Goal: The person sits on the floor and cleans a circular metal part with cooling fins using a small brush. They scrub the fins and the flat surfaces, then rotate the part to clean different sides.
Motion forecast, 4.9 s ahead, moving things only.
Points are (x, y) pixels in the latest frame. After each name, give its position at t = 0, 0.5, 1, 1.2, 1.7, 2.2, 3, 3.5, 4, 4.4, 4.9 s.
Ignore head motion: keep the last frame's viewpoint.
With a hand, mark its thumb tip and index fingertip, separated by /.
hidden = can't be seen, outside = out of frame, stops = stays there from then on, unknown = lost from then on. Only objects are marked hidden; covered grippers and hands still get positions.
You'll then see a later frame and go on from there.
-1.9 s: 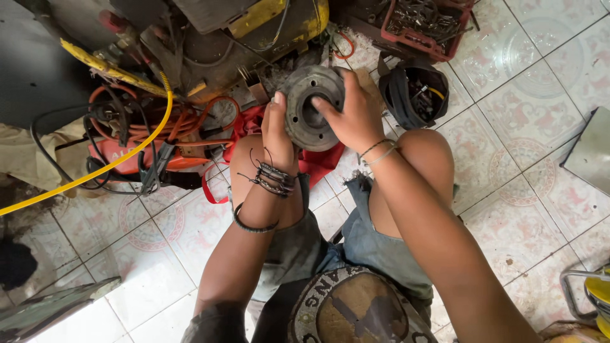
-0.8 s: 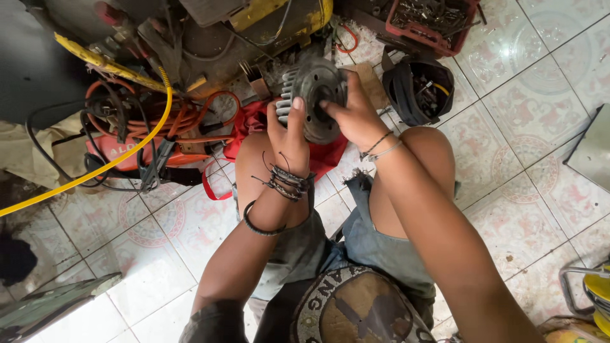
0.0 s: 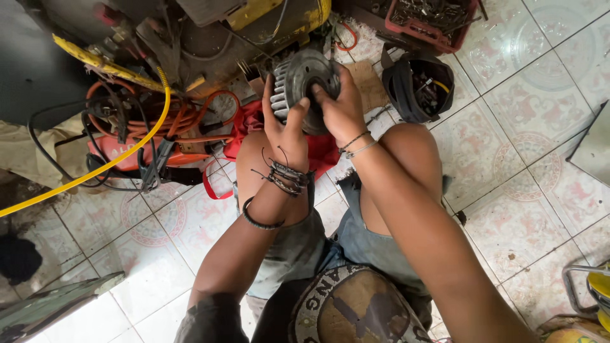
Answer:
round finned metal cylinder head: (305, 91) (304, 92) (304, 89) (302, 90) (296, 90) (304, 92) (314, 79) (315, 81) (311, 82) stops
left hand: (302, 100)/(269, 77) (300, 102)/(272, 80) (303, 101)/(271, 77) (300, 93)/(268, 71) (291, 97)/(262, 80) (302, 97)/(275, 75) (311, 93)/(286, 66) (314, 97)/(290, 72) (312, 93)/(285, 67) (301, 88)/(275, 66) (296, 88)/(275, 70)
right hand: (316, 84)/(327, 62) (311, 85)/(326, 65) (314, 80)/(325, 64) (311, 83)/(325, 64) (304, 79)/(325, 66) (311, 82)/(327, 73) (324, 70)/(343, 53) (324, 73)/(344, 58) (317, 79)/(335, 59) (315, 86)/(333, 60) (315, 83)/(335, 57)

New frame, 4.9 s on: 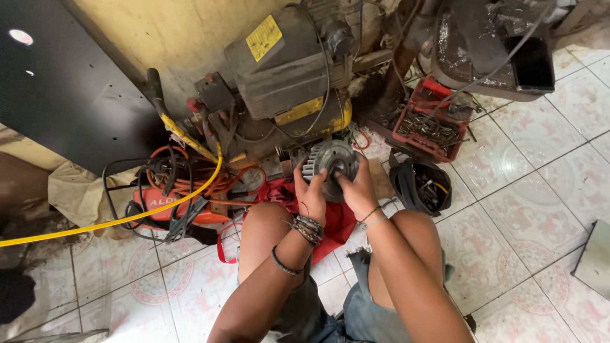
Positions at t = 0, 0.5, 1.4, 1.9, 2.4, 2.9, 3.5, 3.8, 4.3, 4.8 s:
left hand: (322, 172)/(307, 157) (326, 173)/(308, 159) (314, 169)/(300, 158) (312, 161)/(308, 157) (315, 159)/(306, 157) (339, 170)/(314, 147) (322, 165)/(305, 151) (326, 168)/(306, 154) (331, 171)/(307, 157) (330, 175)/(303, 159)
right hand: (336, 171)/(353, 154) (335, 173)/(351, 154) (337, 165)/(355, 157) (338, 168)/(353, 155) (337, 169)/(352, 158) (350, 160)/(357, 160) (339, 161)/(352, 153) (335, 169)/(345, 154) stops

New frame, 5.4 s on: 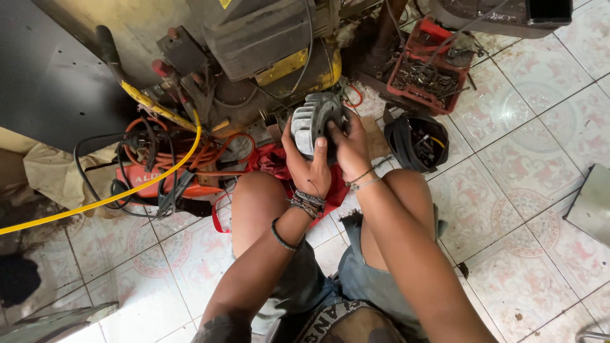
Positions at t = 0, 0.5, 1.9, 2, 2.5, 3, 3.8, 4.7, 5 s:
round finned metal cylinder head: (318, 126) (313, 128) (320, 132) (321, 132) (324, 133) (338, 139) (321, 137) (310, 130) (307, 127)
small gray abrasive scrubbing piece: hidden hidden hidden hidden (367, 117) (374, 104) (333, 138) (316, 137) (314, 137)
left hand: (322, 134)/(289, 116) (311, 131)/(287, 118) (294, 122)/(291, 123) (294, 123)/(293, 125) (282, 114)/(316, 115) (300, 114)/(332, 122) (296, 128)/(301, 119) (301, 131)/(287, 114) (295, 129)/(280, 113)
right hand: (330, 122)/(340, 107) (327, 121)/(339, 118) (341, 127)/(347, 107) (340, 127)/(346, 107) (371, 107)/(364, 91) (376, 101)/(367, 95) (323, 140)/(333, 131) (313, 147)/(313, 133) (309, 152)/(309, 140)

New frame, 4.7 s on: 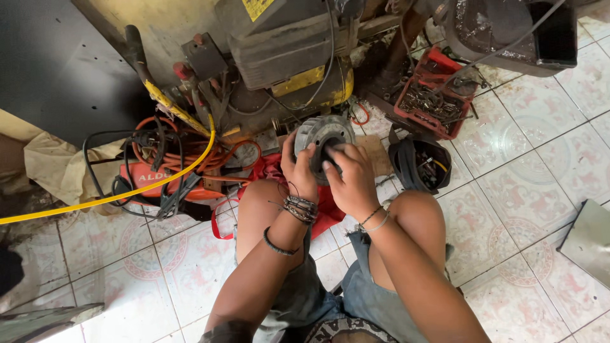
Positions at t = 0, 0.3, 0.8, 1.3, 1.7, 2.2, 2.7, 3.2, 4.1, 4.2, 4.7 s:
round finned metal cylinder head: (323, 146) (320, 143) (322, 144) (324, 144) (322, 145) (324, 148) (325, 149) (324, 145) (329, 147) (332, 142) (335, 137)
small gray abrasive scrubbing piece: (330, 152) (328, 152) (329, 158) (329, 156) (329, 153) (329, 156) (330, 159) (350, 150) (331, 157) (336, 157) (344, 154)
left hand: (314, 146)/(302, 128) (309, 143)/(295, 127) (315, 149)/(298, 127) (314, 145)/(301, 127) (313, 144)/(299, 129) (321, 148)/(301, 128) (316, 148)/(302, 132) (297, 142)/(305, 135) (320, 149)/(306, 129) (318, 144)/(306, 125) (323, 146)/(306, 122)
right hand: (326, 162)/(327, 149) (322, 167)/(322, 155) (328, 166)/(322, 160) (329, 174)/(321, 161) (332, 176)/(325, 159) (335, 176)/(329, 166) (333, 170)/(323, 158) (347, 159)/(341, 142) (334, 180)/(327, 165) (335, 177)/(323, 154) (346, 165)/(331, 139)

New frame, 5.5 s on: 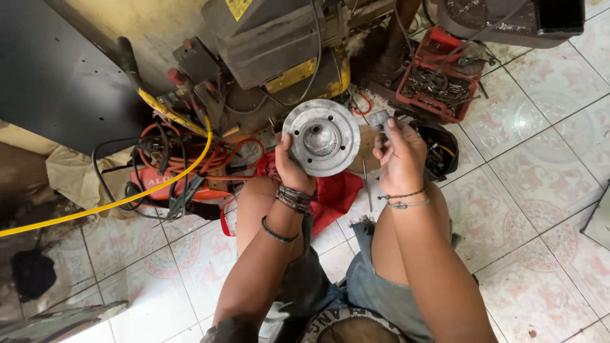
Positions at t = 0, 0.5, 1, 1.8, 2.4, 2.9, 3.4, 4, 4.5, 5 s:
round finned metal cylinder head: (321, 137) (326, 139) (318, 139) (354, 154) (329, 140) (319, 134) stops
small gray abrasive scrubbing piece: (378, 121) (336, 144) (349, 139) (393, 111) (360, 142) (345, 171) (333, 193) hidden hidden hidden
left hand: (288, 135)/(293, 122) (297, 136)/(300, 123) (290, 135)/(301, 126) (301, 135)/(342, 138) (272, 131)/(323, 128) (275, 129)/(310, 127) (279, 132)/(305, 126) (280, 127)/(306, 125) (285, 128)/(308, 126) (280, 131)/(302, 126)
right hand: (386, 117)/(383, 122) (326, 138)/(328, 134) (342, 133)/(342, 131) (399, 110)/(390, 112) (352, 141)/(352, 136) (324, 158)/(322, 148) (321, 180)/(311, 156) (332, 173)/(321, 141) (331, 179)/(321, 143) (318, 188)/(309, 152)

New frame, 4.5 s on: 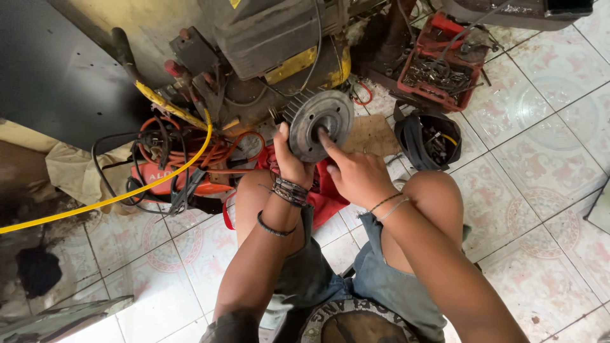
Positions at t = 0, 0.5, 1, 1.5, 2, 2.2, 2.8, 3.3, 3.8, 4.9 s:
small gray abrasive scrubbing piece: hidden hidden hidden hidden hidden hidden (338, 186) (336, 190) hidden (373, 122)
left hand: (283, 118)/(306, 116) (277, 121)/(300, 116) (275, 118)/(302, 114) (272, 117)/(306, 117) (283, 118)/(307, 121) (285, 116)/(309, 117) (282, 124)/(296, 116) (278, 126)/(293, 120) (278, 123)/(298, 118) (276, 125)/(305, 117)
right hand: (330, 170)/(320, 133) (318, 179)/(308, 143) (324, 177)/(312, 143) (326, 175)/(313, 145) (335, 167)/(317, 135) (332, 169)/(316, 136) (322, 177)/(310, 141) (322, 178)/(308, 143) (325, 164)/(319, 137) (380, 109)/(373, 103)

